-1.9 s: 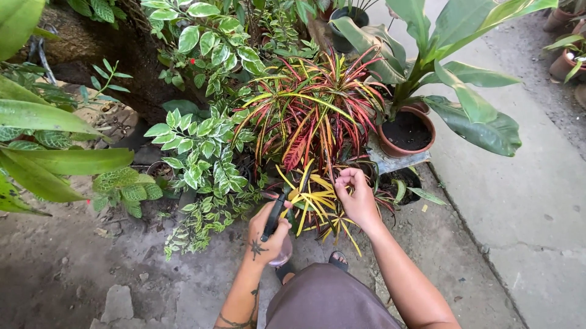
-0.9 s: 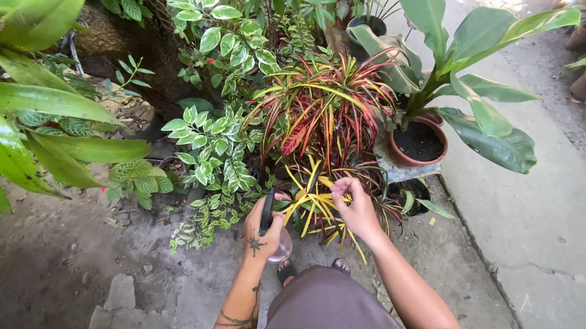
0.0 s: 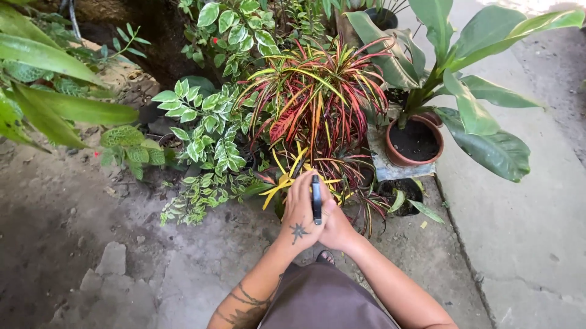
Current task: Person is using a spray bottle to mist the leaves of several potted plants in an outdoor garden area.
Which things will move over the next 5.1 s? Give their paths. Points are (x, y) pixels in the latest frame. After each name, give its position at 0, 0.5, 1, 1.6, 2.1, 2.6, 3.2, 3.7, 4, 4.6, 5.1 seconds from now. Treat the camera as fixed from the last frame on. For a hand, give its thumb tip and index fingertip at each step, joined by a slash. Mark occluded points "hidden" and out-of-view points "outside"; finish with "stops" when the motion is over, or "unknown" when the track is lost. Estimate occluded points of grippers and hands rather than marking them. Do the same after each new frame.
clear spray bottle with black trigger head: (316, 212) (344, 209) (364, 211) (408, 218) (418, 241) (423, 246) (415, 254) (417, 244) (434, 228) (436, 221) (419, 231)
left hand: (335, 201)/(313, 174) (324, 203)/(307, 167) (304, 192)/(293, 162) (354, 204)/(336, 179) (364, 235)/(340, 214) (372, 239)/(349, 216) (368, 242)/(345, 219) (363, 239)/(339, 216) (373, 231)/(347, 206) (373, 227)/(346, 200) (369, 225)/(342, 201)
right hand: (294, 218)/(303, 178) (335, 192)/(341, 174) (364, 195)/(369, 181) (397, 202)/(392, 190) (401, 233)/(391, 221) (408, 232)/(402, 219) (398, 248)/(389, 235) (402, 233)/(394, 219) (427, 213)/(423, 199) (426, 202)/(423, 190) (405, 220)/(395, 208)

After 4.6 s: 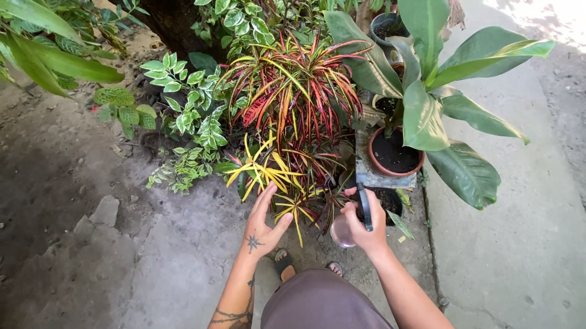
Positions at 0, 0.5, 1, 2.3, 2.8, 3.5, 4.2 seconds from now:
clear spray bottle with black trigger head: (353, 221) (338, 228) (355, 219) (346, 221) (351, 221) (331, 230) (344, 222)
right hand: (349, 202)/(349, 190) (329, 216)/(323, 203) (357, 201)/(357, 190) (342, 205)/(341, 194) (351, 202)/(351, 192) (322, 215)/(319, 202) (345, 204)/(345, 188)

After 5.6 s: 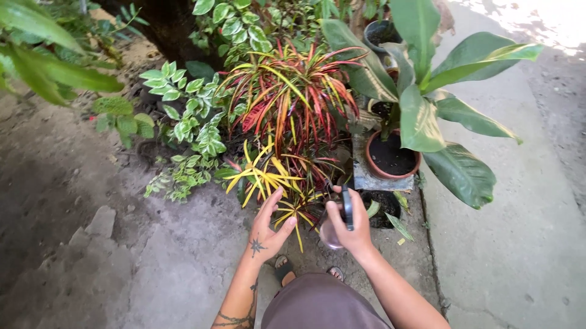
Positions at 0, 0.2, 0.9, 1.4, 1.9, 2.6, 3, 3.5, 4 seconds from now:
clear spray bottle with black trigger head: (338, 224) (332, 217) (295, 210) (274, 217) (267, 219) (273, 222) (268, 217) (269, 216) (270, 223)
left hand: (295, 219)/(282, 191) (308, 219)/(294, 186) (310, 206)/(298, 176) (282, 201)/(279, 183) (270, 201)/(274, 192) (281, 207)/(288, 196) (272, 199)/(275, 187) (273, 204)/(279, 188) (278, 207)/(285, 193)
right hand: (330, 204)/(336, 190) (320, 203)/(331, 183) (295, 224)/(298, 175) (309, 196)/(315, 163) (308, 193)/(314, 162) (319, 189)/(330, 158) (316, 188)/(327, 158) (319, 186)/(330, 156) (319, 185)/(332, 154)

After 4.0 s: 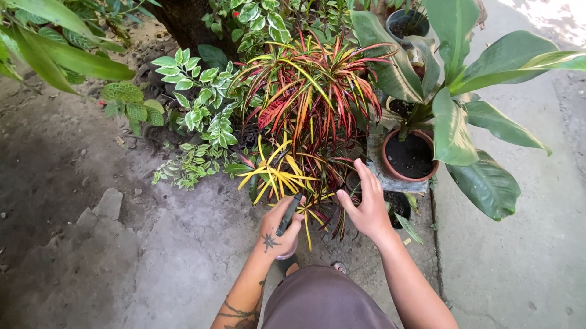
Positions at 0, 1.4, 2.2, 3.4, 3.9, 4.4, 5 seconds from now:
clear spray bottle with black trigger head: (287, 230) (286, 238) (313, 265) (330, 215) (402, 227) (505, 268) (564, 275)
left hand: (296, 214)/(304, 200) (287, 218)/(292, 205) (314, 244)/(317, 231) (347, 210)/(334, 185) (428, 250)/(409, 202) (502, 257)/(492, 216) (486, 209)/(464, 189)
right hand: (340, 193)/(356, 161) (352, 210)/(368, 178) (369, 230)/(381, 196) (336, 235)/(351, 191) (384, 231)/(412, 197) (497, 247)/(511, 228) (554, 253)/(549, 242)

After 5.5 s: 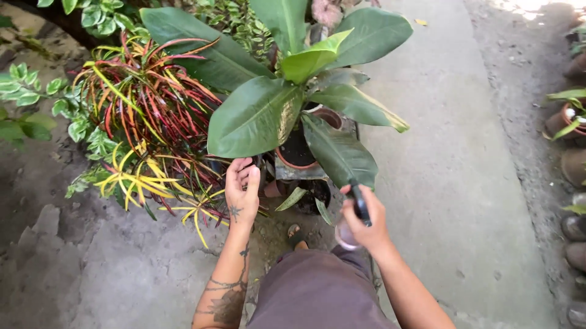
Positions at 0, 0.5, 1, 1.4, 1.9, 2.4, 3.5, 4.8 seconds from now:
clear spray bottle with black trigger head: (353, 221) (346, 214) (382, 188) (382, 183) (376, 183) (375, 188) (380, 184) (388, 186)
left hand: (255, 170)/(242, 159) (256, 158)/(245, 153) (259, 153)/(256, 156) (260, 152)/(258, 158) (259, 152)/(256, 155) (260, 154)/(256, 156) (271, 154)/(266, 154) (298, 150)/(290, 144)
right hand: (347, 204)/(345, 192) (330, 205)/(321, 194) (375, 169)/(371, 160) (374, 168)/(370, 153) (368, 166)/(363, 155) (365, 170)/(362, 160) (368, 166)/(366, 156) (381, 165)/(379, 154)

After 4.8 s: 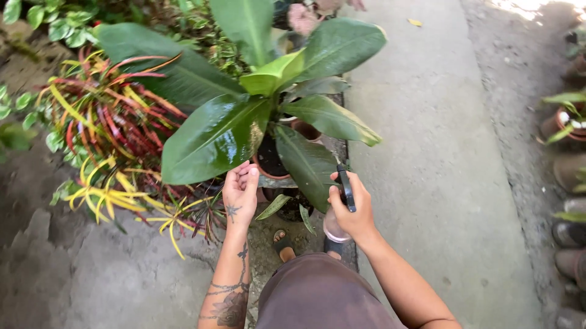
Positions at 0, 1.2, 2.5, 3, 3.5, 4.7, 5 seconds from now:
clear spray bottle with black trigger head: (341, 209) (350, 202) (323, 215) (318, 221) (311, 220) (298, 245) (291, 253)
left hand: (255, 170)/(248, 163) (244, 166)/(243, 167) (240, 179)/(234, 174) (280, 209)/(266, 190) (323, 232)/(300, 189) (300, 231)/(290, 207) (295, 228)/(288, 216)
right hand: (334, 188)/(332, 177) (349, 177)/(349, 171) (312, 197)/(311, 188) (305, 201)/(309, 193) (292, 207)/(302, 187) (320, 213)/(315, 187) (318, 210)/(316, 186)

